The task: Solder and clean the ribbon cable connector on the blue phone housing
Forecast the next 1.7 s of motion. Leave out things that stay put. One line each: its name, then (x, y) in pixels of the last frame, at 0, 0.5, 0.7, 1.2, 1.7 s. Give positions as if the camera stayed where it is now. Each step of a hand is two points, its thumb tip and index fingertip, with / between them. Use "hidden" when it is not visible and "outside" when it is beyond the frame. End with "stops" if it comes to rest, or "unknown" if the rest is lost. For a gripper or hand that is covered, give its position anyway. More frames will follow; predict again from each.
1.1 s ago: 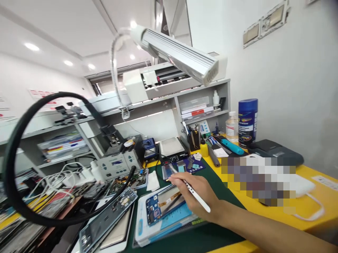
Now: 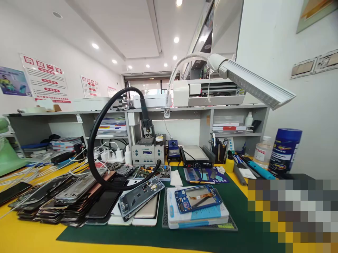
metal tweezers: hidden hidden hidden (224, 164) (216, 177)

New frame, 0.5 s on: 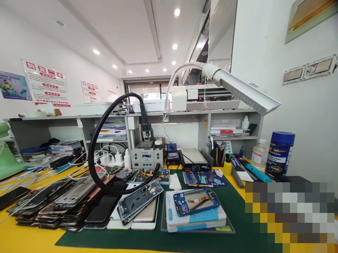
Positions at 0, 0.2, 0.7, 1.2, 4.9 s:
metal tweezers: hidden hidden (222, 167) (215, 182) (213, 182)

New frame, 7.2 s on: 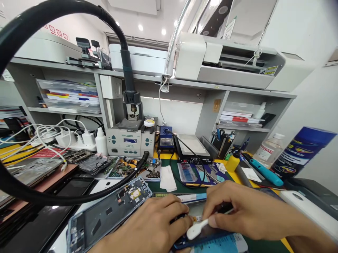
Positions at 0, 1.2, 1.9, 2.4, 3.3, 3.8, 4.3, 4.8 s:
white toothbrush with dark bristles: (210, 221) (208, 226) (212, 223) (222, 218) (209, 224) (225, 218) (205, 224) (209, 224)
left hand: (194, 250)/(195, 224) (193, 247)/(195, 224) (189, 250)/(195, 227) (188, 247)/(197, 223) (187, 249)/(197, 226) stops
right hand: (214, 220)/(208, 228) (207, 233)/(196, 237) (211, 231)/(203, 232) (220, 234)/(216, 227) (206, 224)/(211, 231) (219, 218)/(226, 224) (203, 223)/(207, 235) (206, 224)/(210, 233)

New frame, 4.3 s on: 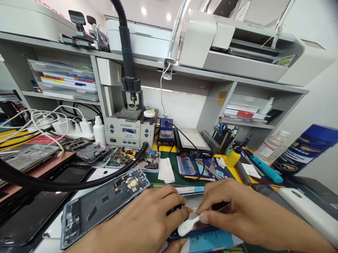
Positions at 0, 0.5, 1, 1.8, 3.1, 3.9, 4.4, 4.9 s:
blue phone housing with ribbon cable: (199, 213) (199, 212) (199, 212) (200, 212) (198, 211) (196, 208) (198, 208) (201, 206)
white toothbrush with dark bristles: (202, 216) (206, 217) (215, 215) (219, 213) (224, 215) (223, 215) (233, 179) (200, 165)
left hand: (182, 240)/(191, 219) (184, 240)/(193, 219) (184, 238)/(193, 218) (184, 238)/(192, 217) (176, 235)/(188, 202) (169, 229)/(189, 193) (180, 229)/(184, 196) (200, 183)/(193, 173)
right hand: (200, 216)/(204, 227) (203, 217)/(207, 225) (211, 215)/(216, 229) (214, 211)/(218, 219) (221, 213)/(225, 224) (221, 213)/(220, 220) (225, 166)/(215, 164) (200, 158)/(193, 157)

